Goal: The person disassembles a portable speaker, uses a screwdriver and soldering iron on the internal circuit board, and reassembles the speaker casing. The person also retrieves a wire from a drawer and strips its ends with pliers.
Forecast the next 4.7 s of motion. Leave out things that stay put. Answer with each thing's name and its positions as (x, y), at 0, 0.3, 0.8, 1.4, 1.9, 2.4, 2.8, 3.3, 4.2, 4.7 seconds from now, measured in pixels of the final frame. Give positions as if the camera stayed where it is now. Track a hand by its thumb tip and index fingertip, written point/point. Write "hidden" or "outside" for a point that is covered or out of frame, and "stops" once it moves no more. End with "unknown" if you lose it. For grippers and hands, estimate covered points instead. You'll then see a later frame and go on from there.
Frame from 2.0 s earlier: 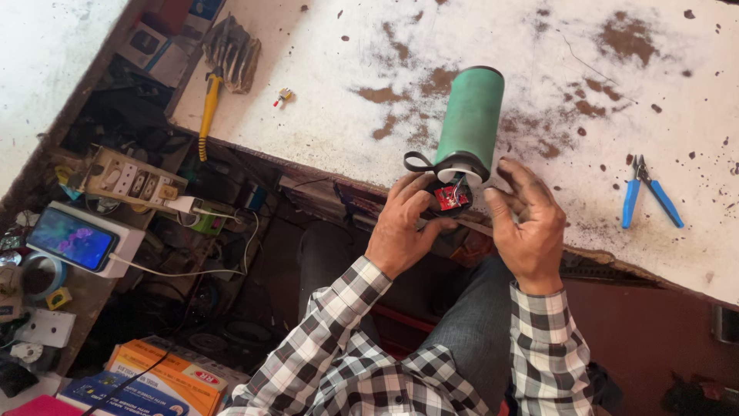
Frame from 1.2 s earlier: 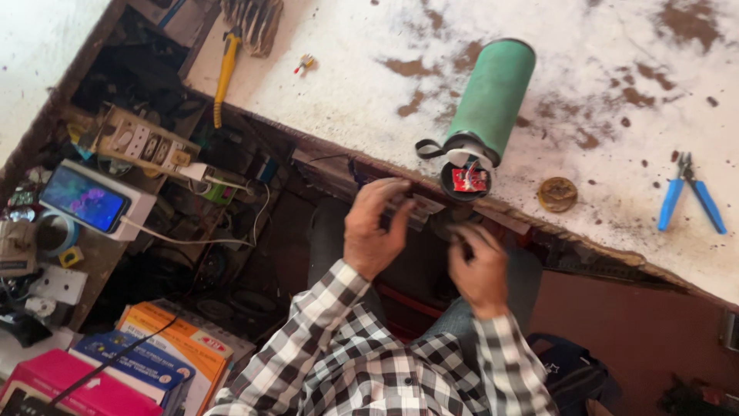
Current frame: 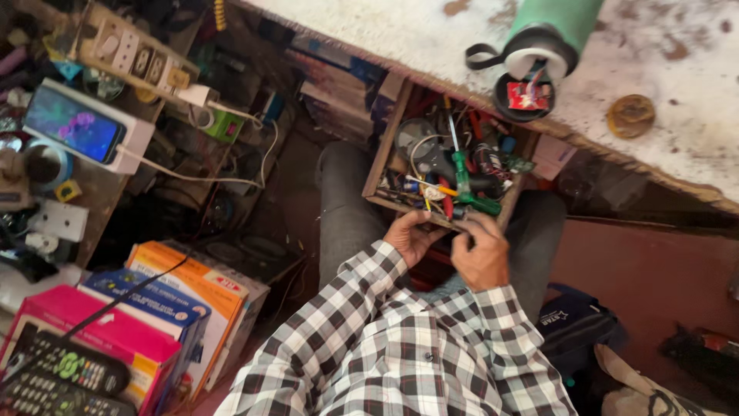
wooden tool drawer: (453, 156) (449, 155) (452, 160) (453, 155) (452, 155) (450, 129) hidden hidden hidden hidden
yellow screwdriver: (436, 187) (436, 187) (436, 187) (430, 183) (509, 207) outside outside (717, 17) (726, 28) (719, 34)
left hand: (425, 214)/(428, 205) (429, 221)/(426, 196) (428, 222)/(431, 207) (429, 220)/(432, 198) (433, 182)/(433, 173) (448, 117)/(456, 112) (492, 167)/(472, 152) (541, 119)/(496, 75) (543, 118)/(517, 70) (542, 120)/(516, 73)
right hand: (463, 231)/(460, 218) (431, 200)/(441, 184) (464, 198)/(472, 190) (439, 202)/(443, 192) (517, 257)/(496, 228) (638, 169)/(636, 160) (630, 90)/(663, 70) (610, 83)/(639, 65) (629, 90)/(632, 85) (616, 90)/(627, 89)

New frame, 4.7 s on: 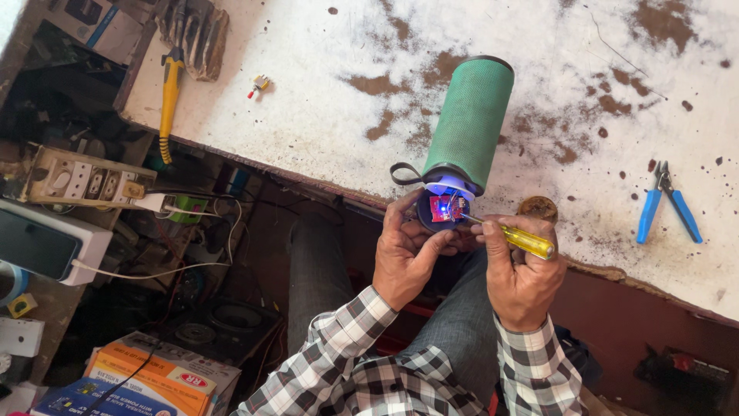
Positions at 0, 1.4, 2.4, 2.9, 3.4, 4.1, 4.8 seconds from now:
yellow screwdriver: (515, 236) (512, 235) (512, 235) (515, 236) (594, 202) (577, 135) (576, 157)
left hand: (446, 234)/(421, 191) (445, 234)/(421, 191) (446, 232)/(422, 189) (447, 231)/(423, 189) (448, 233)/(423, 190) (454, 238)/(426, 193) (415, 249)/(393, 212)
right hand: (490, 223)/(500, 220) (489, 225)/(500, 224) (488, 224)/(497, 221) (491, 225)/(501, 223) (590, 192)/(578, 190) (570, 149)/(588, 139) (567, 198)/(570, 197)

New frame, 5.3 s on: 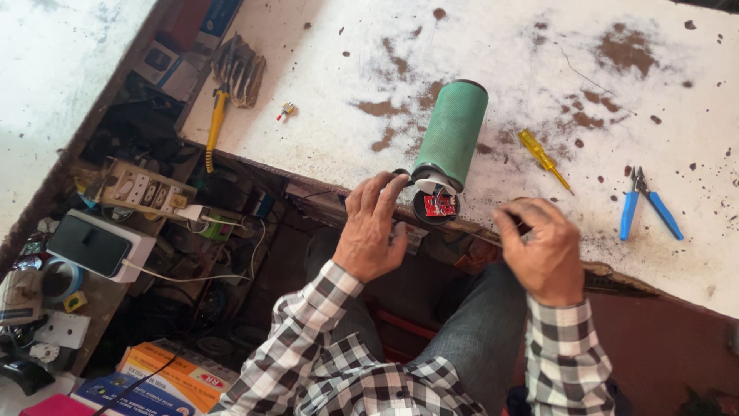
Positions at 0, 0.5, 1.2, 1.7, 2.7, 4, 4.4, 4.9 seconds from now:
green cylindrical portable speaker: (450, 134) (450, 134) (450, 134) (452, 126) (469, 131) (489, 140) (467, 155) (439, 169)
black speaker end cap with red circuit board: (436, 206) (436, 206) (436, 206) (436, 197) (490, 105) (535, 78) (508, 86) (456, 96)
left hand: (397, 228)/(401, 174) (416, 224)/(441, 157) (404, 217)/(400, 194) (413, 217)/(444, 152) (494, 156)/(471, 77) (544, 152)/(495, 60) (507, 154)/(482, 80) (432, 143)/(450, 96)
right hand: (493, 213)/(499, 211) (457, 225)/(463, 218) (459, 221)/(467, 212) (443, 214)/(476, 175) (516, 102)/(513, 106) (561, 83)/(548, 47) (540, 108)/(523, 62) (472, 149)/(465, 86)

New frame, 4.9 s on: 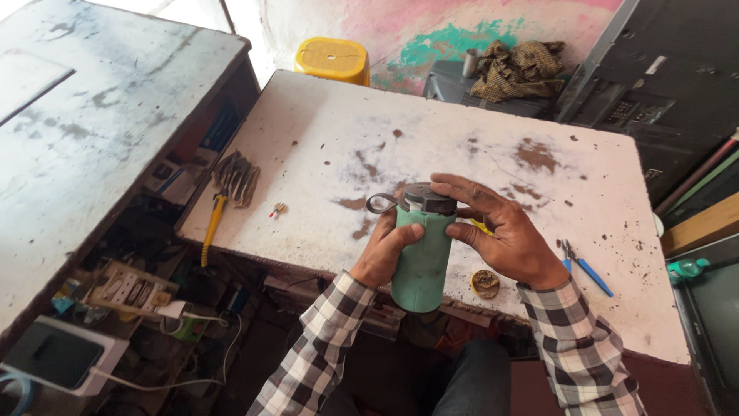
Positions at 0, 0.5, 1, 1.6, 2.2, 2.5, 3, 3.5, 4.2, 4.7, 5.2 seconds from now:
green cylindrical portable speaker: (421, 252) (407, 267) (408, 279) (406, 282) (403, 283) (415, 256) (408, 253) (411, 262) (410, 240) (398, 240) (395, 238)
black speaker end cap with red circuit board: (430, 195) (420, 222) (426, 243) (425, 245) (425, 252) (434, 245) (448, 242) (460, 247) (427, 226) (405, 218) (402, 218)
left hand: (416, 231)/(425, 195) (408, 257)/(415, 205) (410, 284)/(427, 216) (417, 282)/(424, 223) (420, 291)/(417, 221) (442, 288)/(413, 210) (443, 270)/(414, 217) (452, 272)/(433, 224) (436, 259)/(409, 206) (420, 258)/(396, 200) (417, 256)/(386, 192)
right hand: (447, 233)/(436, 189) (440, 254)/(425, 216) (445, 269)/(430, 221) (439, 272)/(431, 243) (434, 285)/(433, 255) (434, 287)/(440, 249) (446, 264)/(448, 227) (471, 273)/(469, 236) (424, 262)/(425, 215) (411, 257)/(420, 199) (404, 259)/(407, 206)

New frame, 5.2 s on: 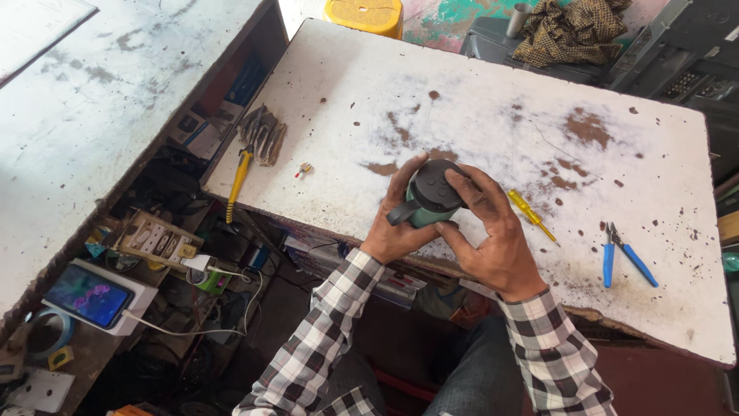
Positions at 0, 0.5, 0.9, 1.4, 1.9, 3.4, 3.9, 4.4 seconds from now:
green cylindrical portable speaker: (428, 206) (433, 210) (432, 209) (428, 206) (460, 210) (429, 209) stops
black speaker end cap with red circuit board: (440, 185) (442, 183) (442, 188) (440, 182) (496, 197) (441, 186) stops
left hand: (450, 226)/(422, 155) (436, 237)/(425, 158) (440, 230)/(436, 166) (445, 237)/(429, 155) (474, 235)/(462, 175) (447, 238)/(433, 179) (444, 232)/(429, 174) (446, 234)/(427, 174)
right hand: (438, 229)/(448, 171) (467, 218)/(466, 161) (440, 220)/(458, 169) (445, 204)/(465, 160) (492, 223)/(496, 175) (469, 215)/(475, 188) (433, 194)/(443, 157) (429, 198)/(440, 162)

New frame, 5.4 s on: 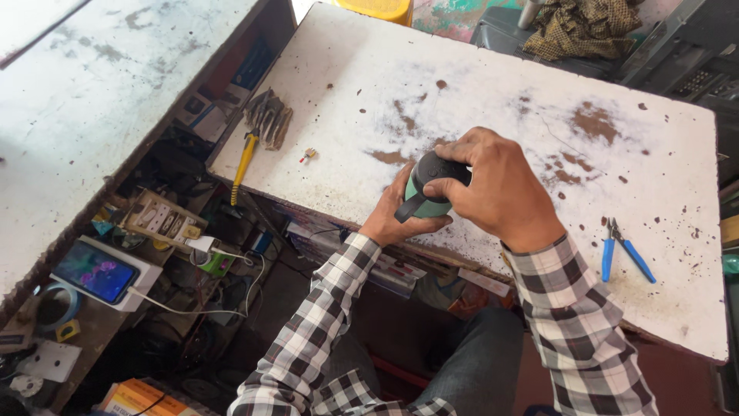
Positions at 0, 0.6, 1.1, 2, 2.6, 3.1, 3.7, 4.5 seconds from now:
green cylindrical portable speaker: (430, 196) (429, 193) (430, 192) (423, 169) (435, 172) (457, 165) (419, 200) (427, 245)
black speaker end cap with red circuit board: (442, 174) (441, 172) (441, 169) (431, 122) (447, 126) (473, 136) (415, 136) (445, 180)
left hand: (445, 222)/(430, 165) (445, 222)/(431, 161) (446, 223)/(432, 160) (438, 186)/(433, 160) (457, 185)/(425, 154) (478, 191)/(434, 164) (413, 203)/(436, 174) (416, 240)/(460, 214)
right hand: (428, 190)/(439, 149) (439, 182)/(444, 148) (472, 167)/(474, 147) (471, 194)/(471, 184) (476, 186)/(479, 168) (503, 165)/(511, 139) (454, 209)/(485, 139) (435, 229)/(432, 173)

